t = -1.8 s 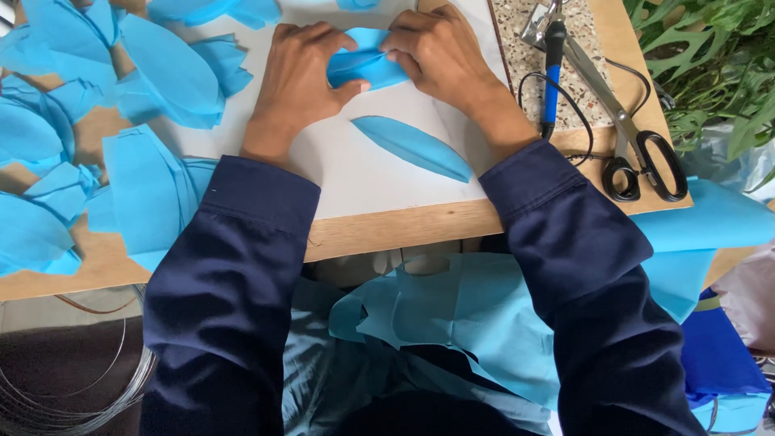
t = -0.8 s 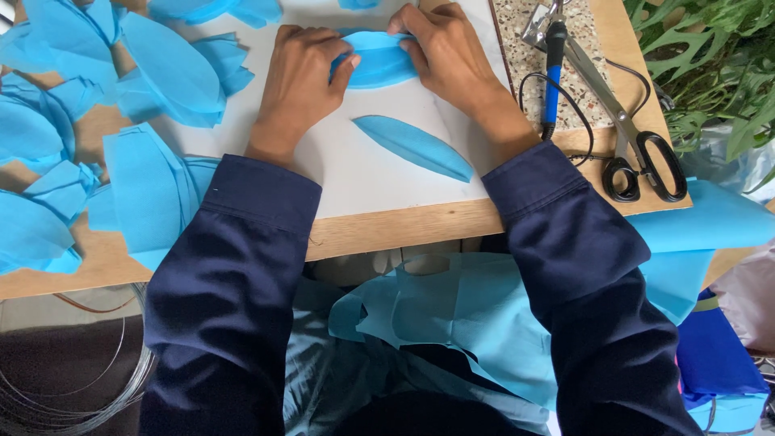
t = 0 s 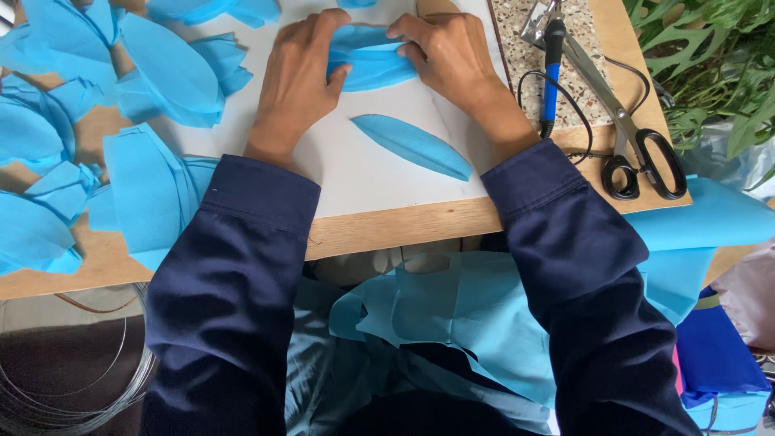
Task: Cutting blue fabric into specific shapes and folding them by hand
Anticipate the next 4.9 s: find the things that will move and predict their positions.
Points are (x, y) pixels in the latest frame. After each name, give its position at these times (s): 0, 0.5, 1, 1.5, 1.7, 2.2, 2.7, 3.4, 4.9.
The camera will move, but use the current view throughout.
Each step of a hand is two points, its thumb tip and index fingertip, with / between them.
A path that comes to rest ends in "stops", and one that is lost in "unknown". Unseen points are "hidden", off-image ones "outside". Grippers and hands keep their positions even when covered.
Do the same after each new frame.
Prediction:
single folded blue fabric petal: hidden outside (452, 4) (463, 31) stops
left hand: (345, 71)/(345, 24) (341, 68)/(349, 18) (330, 59)/(349, 53) (328, 66)/(354, 52) (341, 78)/(356, 55) (351, 63)/(356, 49) (349, 57)/(352, 60) (347, 71)/(350, 27) (348, 58)/(348, 66)
right hand: (407, 39)/(396, 30) outside/(511, 1) (420, 52)/(407, 33) (390, 70)/(381, 60) (396, 56)/(385, 61) (396, 52)/(380, 35) (393, 53)/(385, 33) (405, 46)/(384, 31) (396, 49)/(395, 53)

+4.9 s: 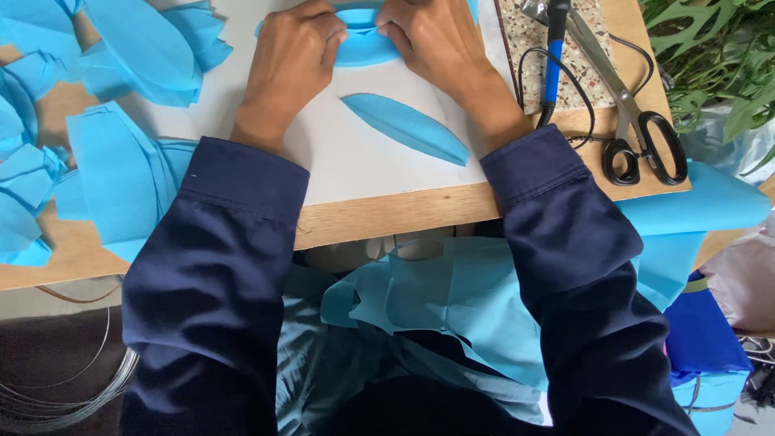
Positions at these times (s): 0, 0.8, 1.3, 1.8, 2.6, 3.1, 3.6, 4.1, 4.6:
stack of blue fabric petals: (361, 35) (362, 37) (360, 36) (360, 37) (361, 36) (363, 39) (356, 23) (337, 5) (311, 209)
left hand: (338, 30)/(338, 40) (344, 28)/(338, 41) (342, 25)/(340, 35) (340, 33)/(340, 37) (343, 28)/(338, 41) (361, 75)/(354, 14) (341, 44)/(354, 35) (355, 102)/(357, 71) (304, 171)/(295, 114)
right hand: (390, 21)/(389, 26) (398, 32)/(387, 32) (386, 30)/(381, 31) (387, 39)/(381, 30) (383, 34)/(394, 36) (385, 66)/(376, 27) (381, 43)/(379, 33) (401, 34)/(408, 24) (393, 297)/(392, 214)

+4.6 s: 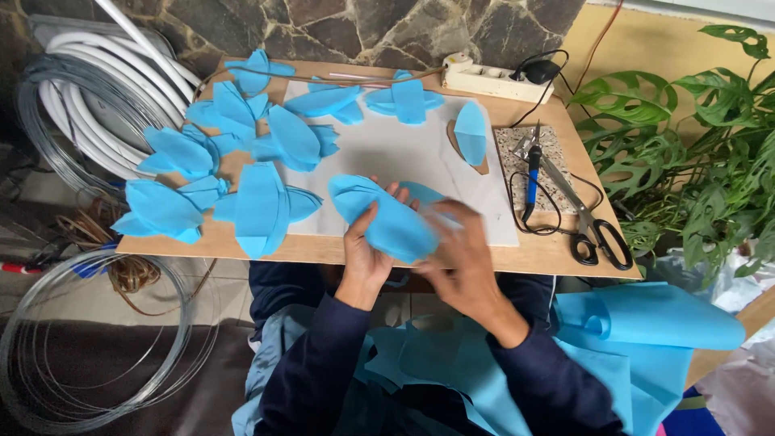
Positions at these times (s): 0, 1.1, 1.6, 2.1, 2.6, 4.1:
stack of blue fabric petals: (381, 218) (377, 226) (370, 220) (388, 217) (457, 140) (401, 94)
left hand: (379, 202)/(376, 177) (369, 219)/(384, 199) (365, 207)/(354, 177) (374, 191)/(388, 178) (421, 108)/(424, 92) (425, 123)/(403, 108)
right hand: (426, 256)/(430, 214) (408, 230)/(401, 226) (409, 236)/(413, 204) (418, 206)/(406, 201) (475, 154)/(476, 166) (419, 97)/(424, 92)

